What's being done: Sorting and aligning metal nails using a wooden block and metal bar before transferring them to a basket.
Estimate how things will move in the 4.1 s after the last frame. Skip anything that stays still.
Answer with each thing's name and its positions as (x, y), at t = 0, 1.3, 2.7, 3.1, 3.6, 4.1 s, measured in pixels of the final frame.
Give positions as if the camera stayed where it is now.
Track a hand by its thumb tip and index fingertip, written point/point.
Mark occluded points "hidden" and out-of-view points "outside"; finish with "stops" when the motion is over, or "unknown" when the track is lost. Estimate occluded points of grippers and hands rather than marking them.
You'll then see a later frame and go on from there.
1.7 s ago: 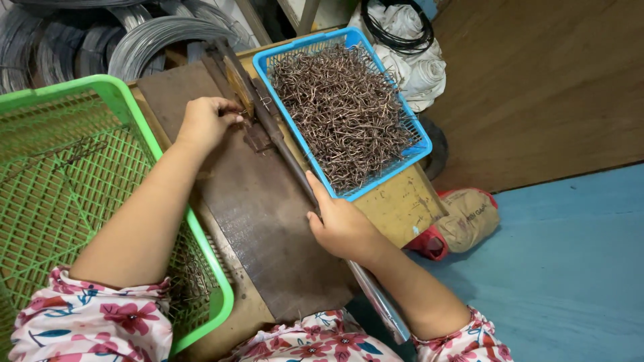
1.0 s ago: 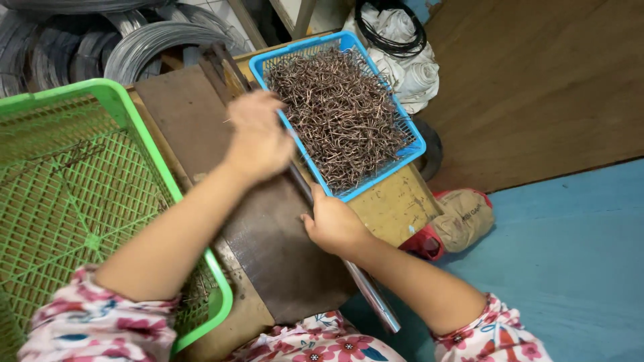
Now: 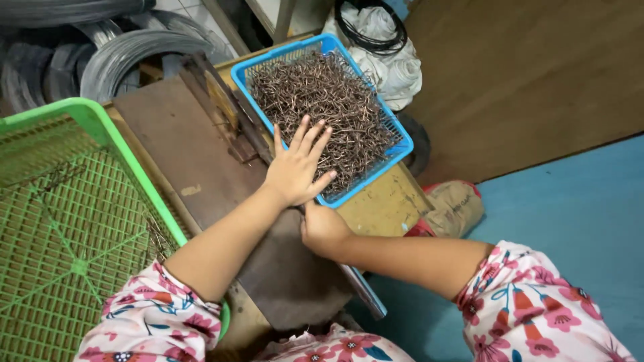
left hand: (335, 174)/(330, 129) (228, 148)/(231, 148) (175, 224)/(160, 218) (168, 227)/(155, 210) (153, 227)/(148, 218) (138, 210)/(139, 202)
right hand: (305, 219)/(309, 213) (300, 216)/(305, 187) (300, 226)/(299, 198) stops

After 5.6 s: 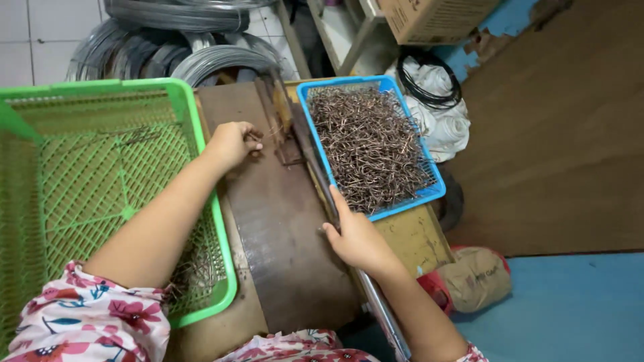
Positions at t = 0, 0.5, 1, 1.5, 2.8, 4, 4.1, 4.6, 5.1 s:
bent copper-colored wire piece: (268, 136) (265, 136) (277, 128) (288, 131) hidden hidden hidden (282, 139) (277, 143)
left hand: (262, 152)/(263, 141) (253, 144)/(256, 138) (274, 139)/(276, 130) (282, 135)/(285, 127) (374, 198)/(364, 165) (371, 200)/(366, 163) (371, 199)/(366, 160) (276, 140)/(275, 133) (273, 146)/(276, 146)
right hand: (328, 231)/(333, 189) (331, 231)/(336, 192) (325, 228)/(331, 188) (326, 226)/(331, 186) (319, 226)/(332, 232) (323, 224)/(331, 237) (324, 224)/(334, 234) (324, 231)/(330, 192) (331, 222)/(332, 180)

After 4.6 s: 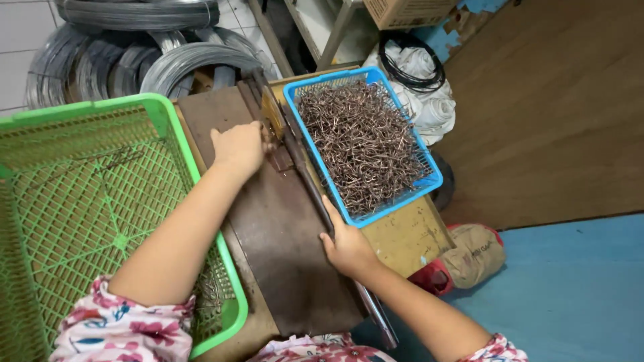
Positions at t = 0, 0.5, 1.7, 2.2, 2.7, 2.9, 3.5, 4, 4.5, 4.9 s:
bent copper-colored wire piece: hidden hidden hidden hidden (160, 194) (172, 211) (194, 193) (230, 159) (259, 142) (263, 137)
left hand: (263, 146)/(262, 138) (261, 153)/(264, 152) (196, 220)/(144, 192) (186, 222)/(187, 198) (169, 201)/(168, 191) (173, 204)/(177, 196) (193, 215)/(188, 200) (220, 184)/(219, 171) (247, 155)/(250, 148) (252, 146)/(256, 139)

